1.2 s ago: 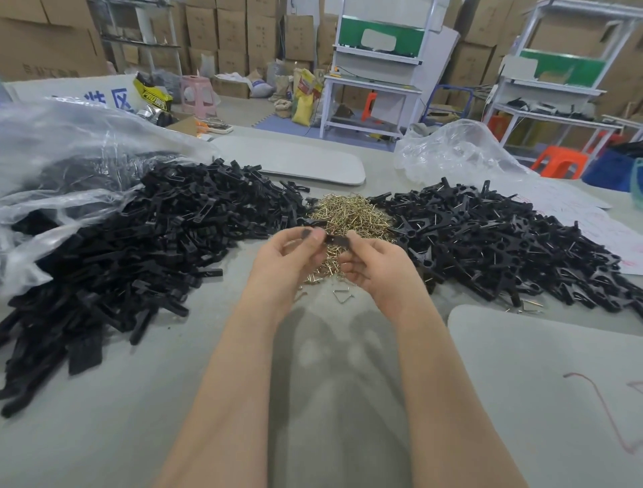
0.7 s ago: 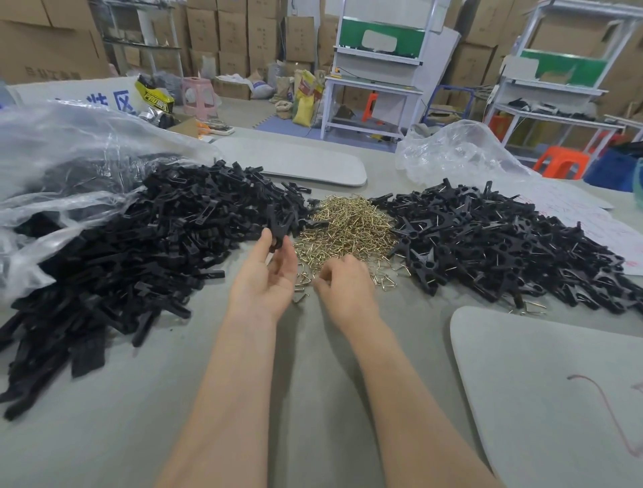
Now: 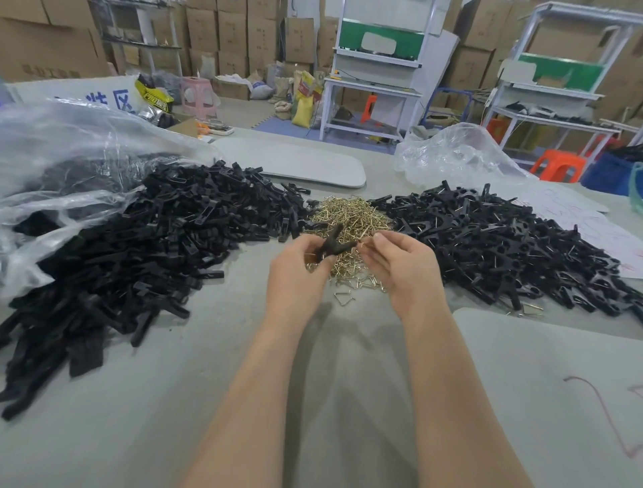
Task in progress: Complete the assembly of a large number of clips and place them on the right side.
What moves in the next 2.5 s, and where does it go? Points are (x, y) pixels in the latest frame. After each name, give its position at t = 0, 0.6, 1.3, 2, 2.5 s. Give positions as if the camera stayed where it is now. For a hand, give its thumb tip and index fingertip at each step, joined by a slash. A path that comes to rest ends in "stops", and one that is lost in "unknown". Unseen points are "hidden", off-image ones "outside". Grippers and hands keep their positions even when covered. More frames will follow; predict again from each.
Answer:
black plastic clip: (331, 247) (340, 252) (354, 257) (356, 264) (348, 266)
left hand: (333, 256)/(332, 245) (335, 259)/(335, 245) (350, 268)/(355, 250) (361, 274)/(366, 250) (355, 275)/(355, 262)
right hand: (372, 236)/(371, 232) (362, 237)/(357, 235) (365, 253)/(351, 258) (366, 254)/(339, 262) (355, 249)/(346, 267)

